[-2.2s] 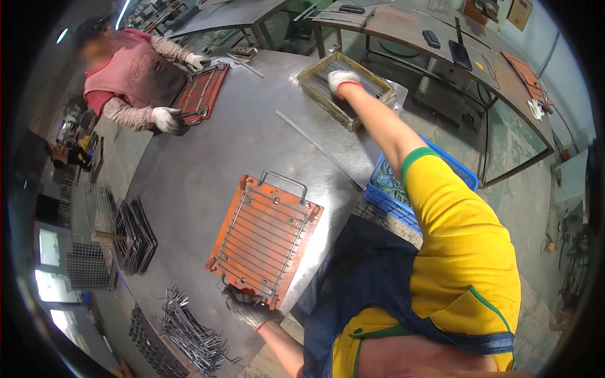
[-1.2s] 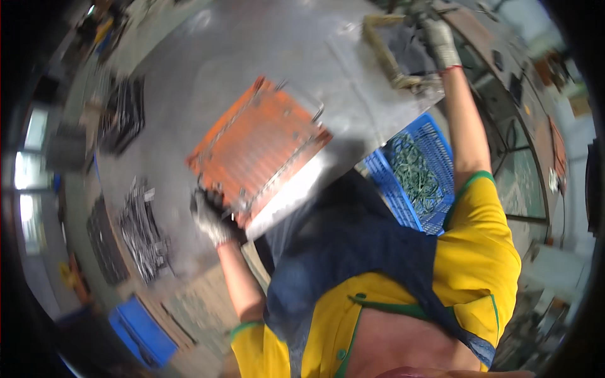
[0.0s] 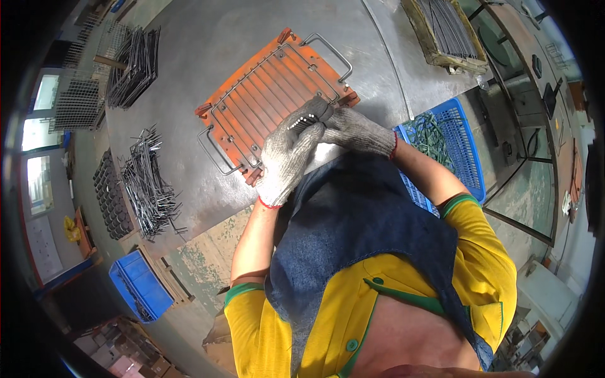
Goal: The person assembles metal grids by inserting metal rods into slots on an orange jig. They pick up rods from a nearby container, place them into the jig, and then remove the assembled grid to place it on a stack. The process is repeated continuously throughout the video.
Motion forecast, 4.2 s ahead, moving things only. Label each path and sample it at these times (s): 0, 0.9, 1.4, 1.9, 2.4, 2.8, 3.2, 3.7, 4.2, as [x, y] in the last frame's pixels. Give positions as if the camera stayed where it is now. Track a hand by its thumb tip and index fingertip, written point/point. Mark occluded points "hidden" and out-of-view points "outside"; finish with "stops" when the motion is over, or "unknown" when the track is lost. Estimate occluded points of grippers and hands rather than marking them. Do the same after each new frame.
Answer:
bundle of straight metal rods: [305, 122] [324, 153] [291, 95] [291, 82] [301, 90] [286, 101] [282, 97] [275, 100] [267, 112]
left hand: [316, 129]/[311, 112] [334, 143]/[339, 126] [288, 80]/[301, 82] [287, 79]/[279, 81] [304, 74]/[293, 57] [291, 104]/[287, 80] [313, 91]/[309, 64] [304, 95]/[300, 72] [267, 130]/[261, 106]
right hand: [320, 138]/[303, 136] [328, 153]/[316, 138] [307, 136]/[296, 133] [315, 125]/[309, 121] [343, 52]/[342, 42] [334, 58]/[334, 62] [330, 62]/[333, 58] [333, 62]/[334, 59] [339, 59]/[339, 53]

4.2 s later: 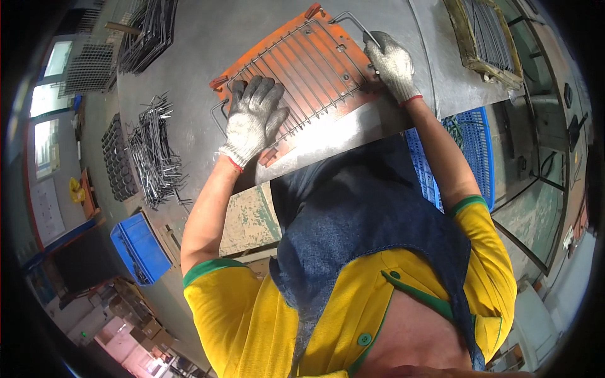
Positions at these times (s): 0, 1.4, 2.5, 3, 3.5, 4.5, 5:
single straight metal rod: hidden hidden [249, 43] [430, 75] hidden hidden hidden
bent metal wire: hidden hidden hidden hidden [155, 151] [327, 54] [328, 55]
left hand: [285, 109]/[281, 84] [280, 113]/[271, 82] [237, 46]/[232, 48] [315, 73]/[302, 47] [160, 141]/[157, 151] [346, 63]/[353, 74] [348, 65]/[334, 48]
right hand: [369, 44]/[370, 37] [370, 42]/[370, 38] [377, 50]/[377, 44] [413, 48]/[408, 36] [478, 22]/[482, 12] [364, 78]/[360, 79] [360, 97]/[366, 80]

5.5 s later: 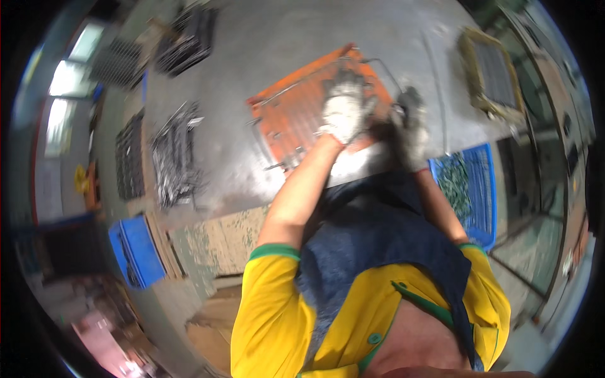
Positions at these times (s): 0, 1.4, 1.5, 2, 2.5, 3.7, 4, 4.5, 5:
bent metal wire: hidden [161, 147] [155, 140] [258, 128] [285, 132] [287, 131] [285, 130] hidden hidden
left hand: [375, 99]/[364, 83] [170, 148]/[169, 151] [160, 138]/[159, 143] [264, 130]/[281, 127] [302, 143]/[301, 142] [296, 134]/[289, 124] [295, 132]/[289, 123] [295, 134]/[290, 126] [258, 141]/[266, 147]
right hand: [394, 111]/[403, 94] [404, 111]/[404, 100] [405, 111]/[405, 99] [381, 124]/[377, 111] [318, 167]/[308, 151] [297, 177]/[297, 165] [308, 127]/[294, 124] [270, 101]/[276, 88] [426, 83]/[430, 70]

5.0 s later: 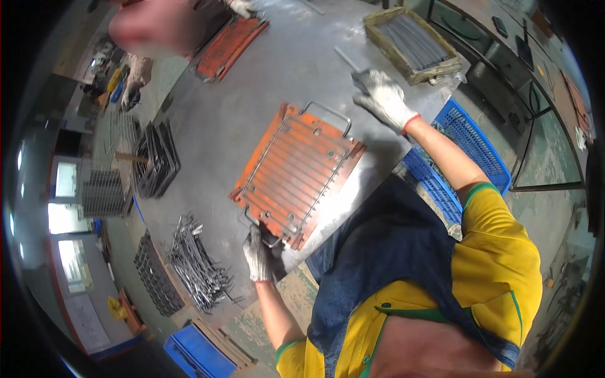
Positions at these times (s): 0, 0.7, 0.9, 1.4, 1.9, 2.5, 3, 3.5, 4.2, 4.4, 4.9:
orange jig with metal handles: [297, 176] [310, 99] [309, 75] [297, 56] stops
red-orange jig with metal handles: [230, 45] [230, 45] [230, 45] [230, 45] [230, 45] [230, 45] [230, 45] [225, 111] [259, 168] [270, 172] [271, 167]
left hand: [255, 226]/[264, 227] [292, 150]/[304, 151] [296, 115]/[309, 116] [259, 153]/[248, 149] [249, 166]/[240, 163] [249, 166]/[241, 164] [238, 163]/[229, 163] [220, 156]/[214, 166] [255, 230]/[244, 232] [262, 232]/[256, 233] [252, 229]/[232, 223]
right hand: [359, 96]/[355, 83] [372, 128]/[370, 118] [373, 122]/[371, 116] [372, 115]/[370, 110] [367, 107]/[365, 104] [359, 104]/[359, 101] [359, 105]/[359, 101] [356, 109]/[356, 101] [383, 42]/[392, 42] [394, 48]/[396, 46] [402, 44]/[405, 46]

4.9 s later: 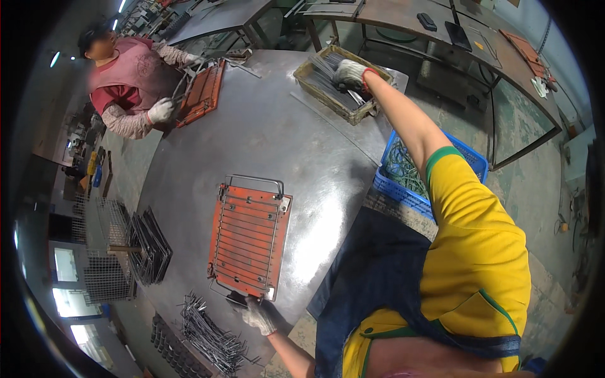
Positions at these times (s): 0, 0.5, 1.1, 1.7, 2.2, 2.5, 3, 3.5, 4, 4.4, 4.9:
bundle of straight metal rods: [340, 78] [343, 74] [323, 124] [273, 246] [277, 247] [281, 248] [281, 249] [255, 224] [252, 213] [253, 217] [265, 218]
left hand: [249, 298]/[231, 296] [247, 293]/[228, 290] [237, 286]/[216, 293] [281, 246]/[276, 234] [281, 250]/[276, 234] [291, 251]/[289, 239] [291, 247]/[293, 242] [247, 214]/[256, 210] [248, 209]/[254, 218] [255, 207]/[246, 201] [262, 200]/[250, 190]
right hand: [337, 83]/[341, 84] [338, 75]/[340, 80] [300, 113]/[292, 115] [287, 252]/[286, 243] [290, 252]/[289, 250] [293, 259]/[281, 254] [308, 260]/[298, 252] [273, 234]/[274, 244] [269, 231]/[273, 237] [263, 229]/[269, 238] [272, 175]/[270, 163]

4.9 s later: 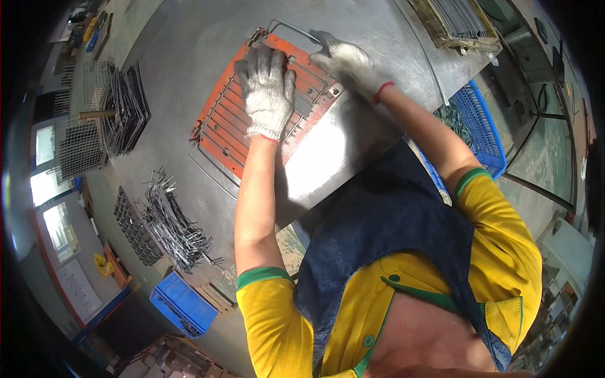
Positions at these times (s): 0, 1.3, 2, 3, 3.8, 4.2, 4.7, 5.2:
red-orange jig with metal handles: [267, 106] [268, 106] [267, 106] [266, 108] [279, 121] [281, 121] [276, 130] [276, 130]
bundle of straight metal rods: [286, 94] [280, 99] [271, 110] [254, 129] [265, 145] stops
single straight metal rod: hidden hidden hidden hidden hidden [210, 110] [300, 62] hidden
left hand: [292, 71]/[281, 54] [282, 90]/[273, 65] [269, 118]/[261, 95] [258, 138]/[242, 112] [255, 146]/[233, 125] [216, 100]/[207, 104] [298, 68]/[290, 52] [276, 145]/[269, 129]
right hand: [317, 46]/[318, 33] [319, 48]/[314, 39] [319, 49]/[316, 40] [325, 45]/[320, 35] [346, 74]/[338, 57] [352, 77]/[343, 61] [324, 94]/[320, 96] [441, 5]/[445, 10]

